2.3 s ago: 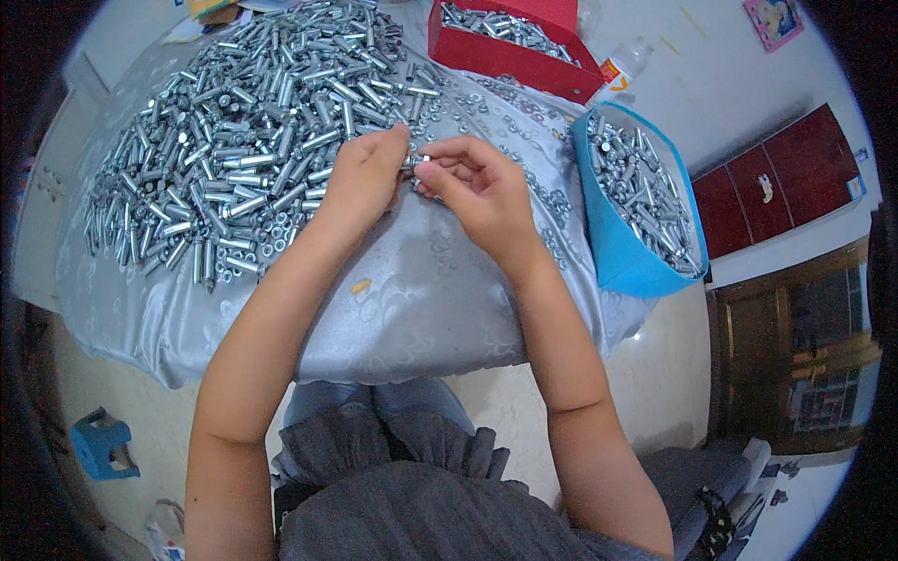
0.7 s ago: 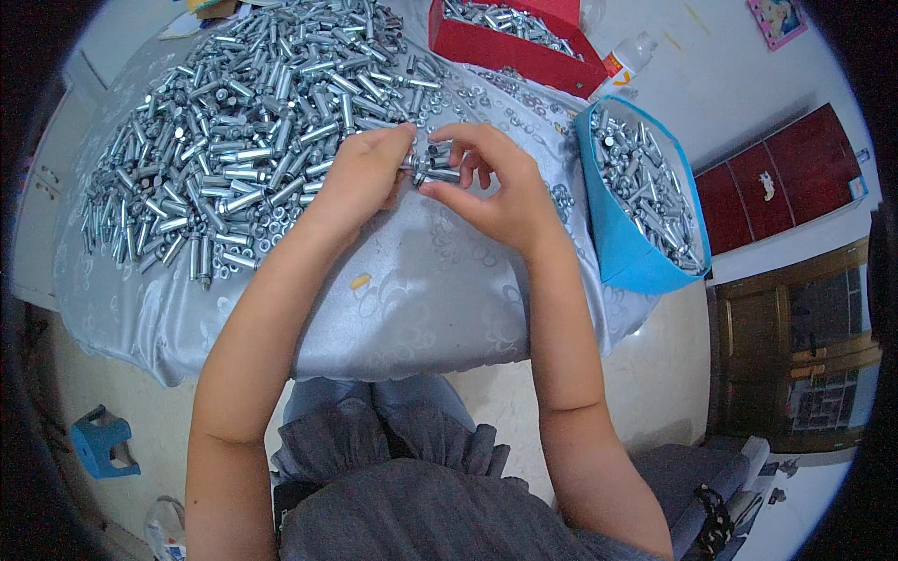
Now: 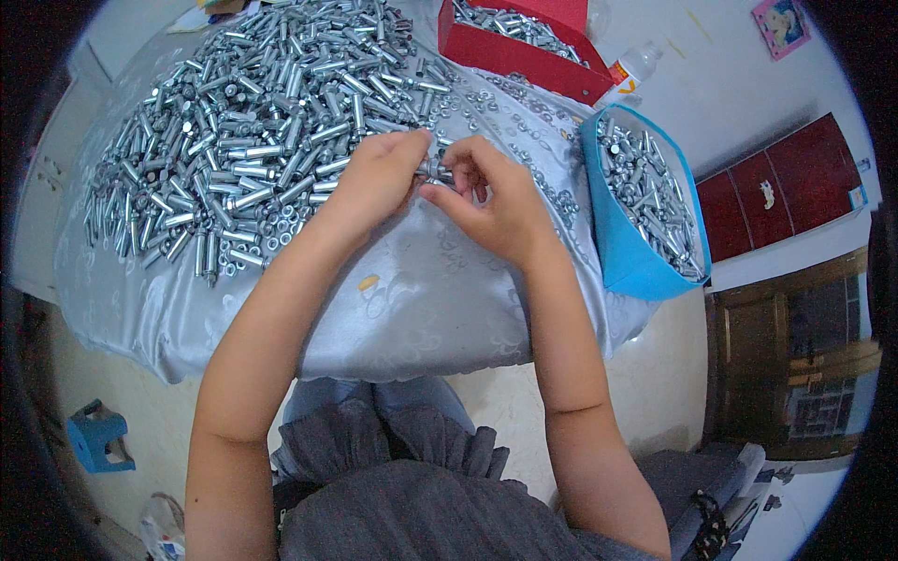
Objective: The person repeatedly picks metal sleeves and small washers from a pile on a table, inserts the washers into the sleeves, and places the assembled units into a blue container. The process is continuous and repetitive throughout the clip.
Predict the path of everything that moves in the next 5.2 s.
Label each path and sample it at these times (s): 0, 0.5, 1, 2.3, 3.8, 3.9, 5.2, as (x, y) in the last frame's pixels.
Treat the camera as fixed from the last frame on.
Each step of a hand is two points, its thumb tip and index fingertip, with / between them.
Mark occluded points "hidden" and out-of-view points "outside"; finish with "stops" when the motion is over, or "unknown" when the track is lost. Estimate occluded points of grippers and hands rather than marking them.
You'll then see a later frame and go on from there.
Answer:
silver sleeve anchor bolt: (424, 171) (427, 166) (444, 169) hidden hidden hidden hidden
left hand: (427, 131)/(432, 169) (427, 130)/(422, 165) (445, 139)/(432, 151) (259, 88)/(310, 84) (263, 95)/(255, 75) (262, 92)/(253, 74) (255, 60)/(250, 63)
right hand: (436, 190)/(448, 173) (430, 175)/(442, 195) (463, 142)/(492, 202) (467, 163)/(451, 144) (455, 168)/(456, 139) stops

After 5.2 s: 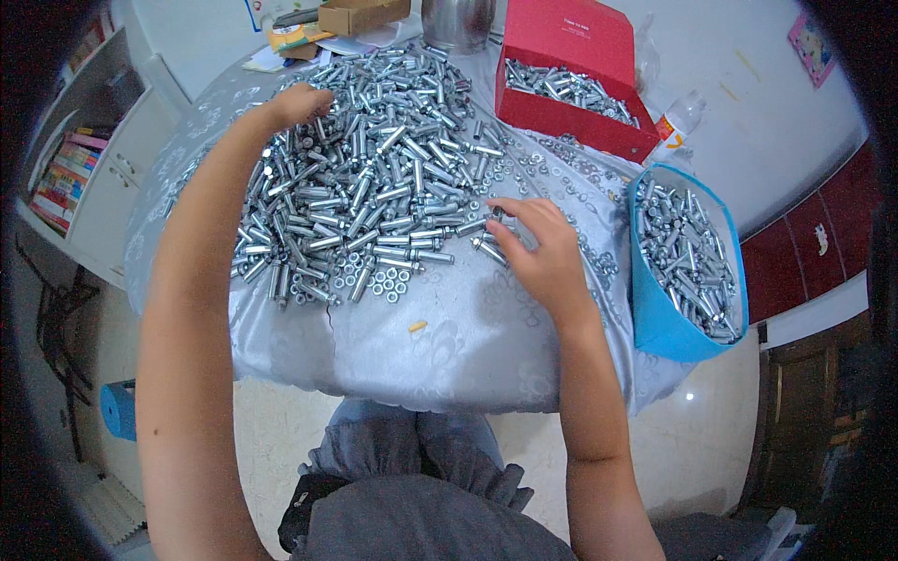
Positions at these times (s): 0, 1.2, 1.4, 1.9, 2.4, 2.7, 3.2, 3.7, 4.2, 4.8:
silver sleeve anchor bolt: (323, 104) (484, 204) (483, 222) (467, 220) (473, 222) (468, 210) (469, 217) (467, 217) (473, 219) (466, 221)
small metal washer: hidden hidden hidden hidden hidden hidden hidden (565, 205) (488, 216) (477, 219)
left hand: (327, 112)/(323, 113) (480, 200)/(486, 184) (494, 220)/(502, 210) (493, 209)/(496, 214) (484, 202)/(488, 219) (474, 197)/(481, 213) (475, 203)/(478, 220) (474, 203)/(479, 220) (474, 206)/(472, 225) (467, 206)/(460, 225)
right hand: (498, 229)/(498, 205) (495, 224)/(500, 198) (497, 227)/(506, 202) (506, 225)/(510, 215) (567, 191)/(569, 183) (585, 203)/(585, 194) (561, 204)/(564, 188) (564, 208)/(568, 205) (497, 221)/(497, 209) (485, 222)/(487, 214)

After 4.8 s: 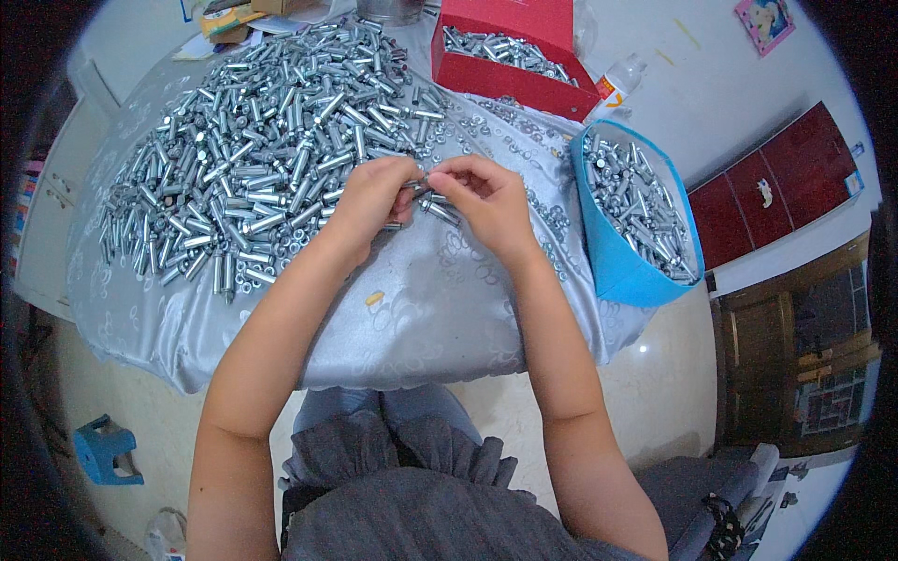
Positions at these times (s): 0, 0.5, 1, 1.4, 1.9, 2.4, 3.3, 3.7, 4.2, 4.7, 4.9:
silver sleeve anchor bolt: (415, 184) (424, 183) (426, 180) (431, 181) (426, 183) (427, 187) (427, 182) (424, 186) (439, 190) (434, 197) (438, 206)
small metal washer: hidden hidden hidden (494, 144) (448, 174) (436, 180) hidden hidden hidden hidden hidden
small hex nut: hidden hidden hidden hidden hidden hidden hidden (513, 176) (464, 182) (446, 196) (448, 203)
left hand: (416, 167)/(410, 188) (427, 161)/(429, 182) (434, 164)/(439, 182) (438, 165)/(441, 182) (428, 168)/(433, 181) (428, 172)/(425, 191) (433, 164)/(431, 184) (435, 168)/(431, 187) (441, 176)/(439, 199) (439, 183)/(434, 200) (443, 188)/(437, 204)
right hand: (435, 183)/(436, 175) (436, 176)/(434, 168) (499, 150)/(502, 148) (494, 146)/(500, 148) (451, 179)/(447, 173) (445, 180)/(443, 172) (524, 160)/(526, 151) (518, 184)/(520, 176) (471, 189)/(471, 176) (455, 204)/(454, 187) (454, 209)/(455, 192)

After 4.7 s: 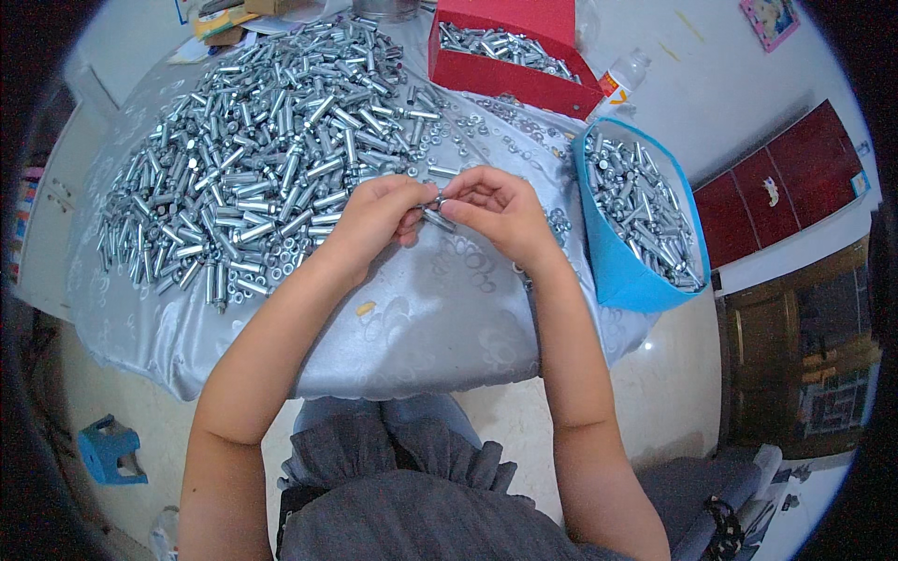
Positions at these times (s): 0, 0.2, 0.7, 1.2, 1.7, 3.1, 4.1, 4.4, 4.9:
silver sleeve anchor bolt: (427, 203) (430, 212) (437, 231) (436, 205) (439, 198) (435, 204) hidden hidden hidden
small hex nut: (439, 202) (441, 209) (443, 235) (445, 205) (454, 196) hidden hidden hidden hidden
left hand: (431, 188)/(427, 206) (436, 194)/(430, 210) (449, 210)/(437, 239) (434, 172)/(443, 205) (428, 173)/(428, 200) (436, 183)/(438, 198) (313, 108)/(382, 118) (321, 116)/(387, 129) (312, 118)/(327, 121)
right hand: (448, 210)/(447, 192) (447, 215)/(448, 197) (450, 236)/(447, 222) (450, 211)/(442, 193) (451, 211)/(451, 203) (445, 213)/(449, 205) (497, 160)/(502, 186) (458, 197)/(459, 185) (454, 206)/(462, 192)

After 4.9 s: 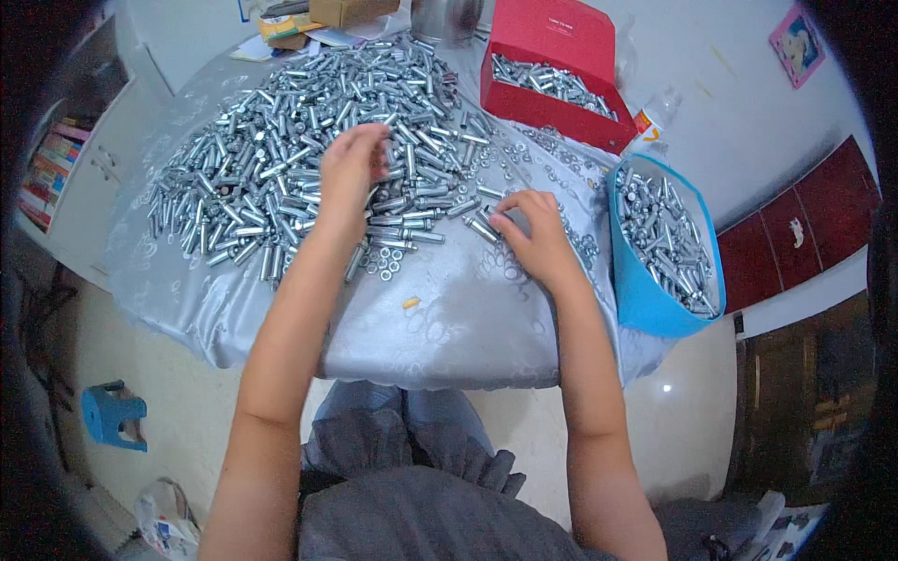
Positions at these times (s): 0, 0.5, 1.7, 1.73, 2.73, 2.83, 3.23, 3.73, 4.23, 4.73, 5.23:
silver threaded bolt: hidden hidden (300, 62) (301, 62) (455, 199) (456, 198) (451, 197) (461, 205) (488, 229) (479, 219) (465, 209)
silver metal sleeve: hidden hidden hidden hidden (498, 213) (501, 225) (503, 230) (522, 199) (500, 209) (477, 219) hidden
left hand: (382, 131)/(394, 134) (317, 135)/(314, 127) (312, 68)/(309, 67) (318, 68)/(313, 68) (480, 202)/(475, 204) (481, 201)/(475, 206) (474, 198)/(469, 206) (484, 207)/(478, 216) (506, 225)/(489, 220) (500, 222)/(501, 223) (476, 197)/(480, 217)
right hand: (498, 223)/(506, 212) (507, 219)/(515, 207) (503, 218)/(510, 209) (502, 217)/(509, 209) (508, 219)/(496, 203) (508, 223)/(497, 210) (512, 224)/(495, 208) (519, 209)/(517, 188) (487, 239)/(484, 216) (496, 239)/(502, 190) (573, 208)/(573, 197)

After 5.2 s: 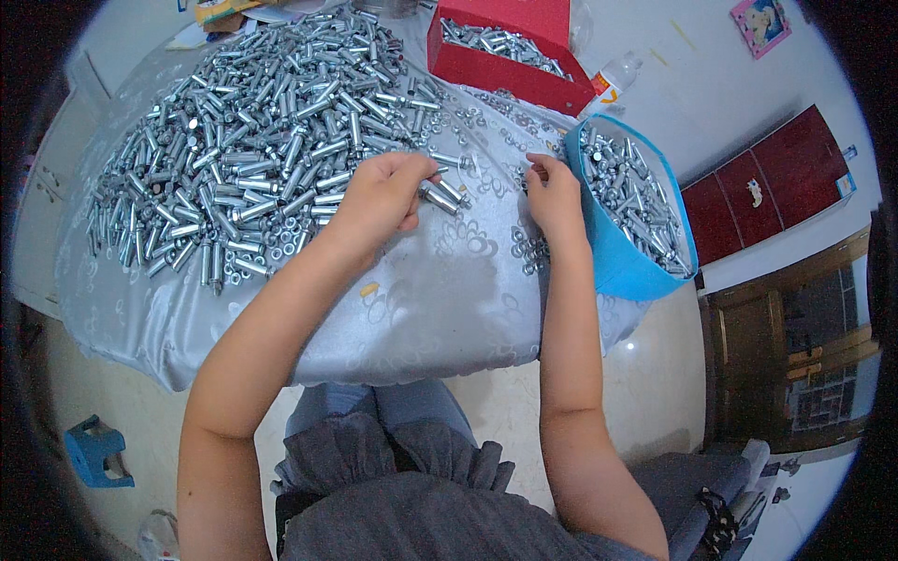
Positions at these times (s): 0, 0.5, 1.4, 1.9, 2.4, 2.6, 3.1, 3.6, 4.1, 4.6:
silver metal sleeve: hidden hidden hidden hidden hidden (411, 188) (417, 182) (418, 183) (402, 169) hidden
small metal washer: hidden hidden hidden hidden hidden hidden hidden (489, 139) (464, 141) (446, 170)
left hand: (430, 164)/(436, 185) (439, 174)/(442, 192) (441, 179)/(444, 195) (443, 186)/(446, 200) (440, 182)/(444, 196) (444, 184)/(447, 198) (449, 179)/(450, 190) (451, 182)/(450, 193) (434, 162)/(438, 177) (427, 162)/(432, 178)
right hand: (532, 171)/(531, 160) (529, 183)/(528, 178) (530, 181)/(532, 180) (527, 180)/(529, 177) (524, 163)/(524, 164) (515, 162)/(516, 159) (491, 145)/(491, 140) (490, 143)/(491, 137) (472, 144)/(465, 135) (457, 170)/(452, 158)

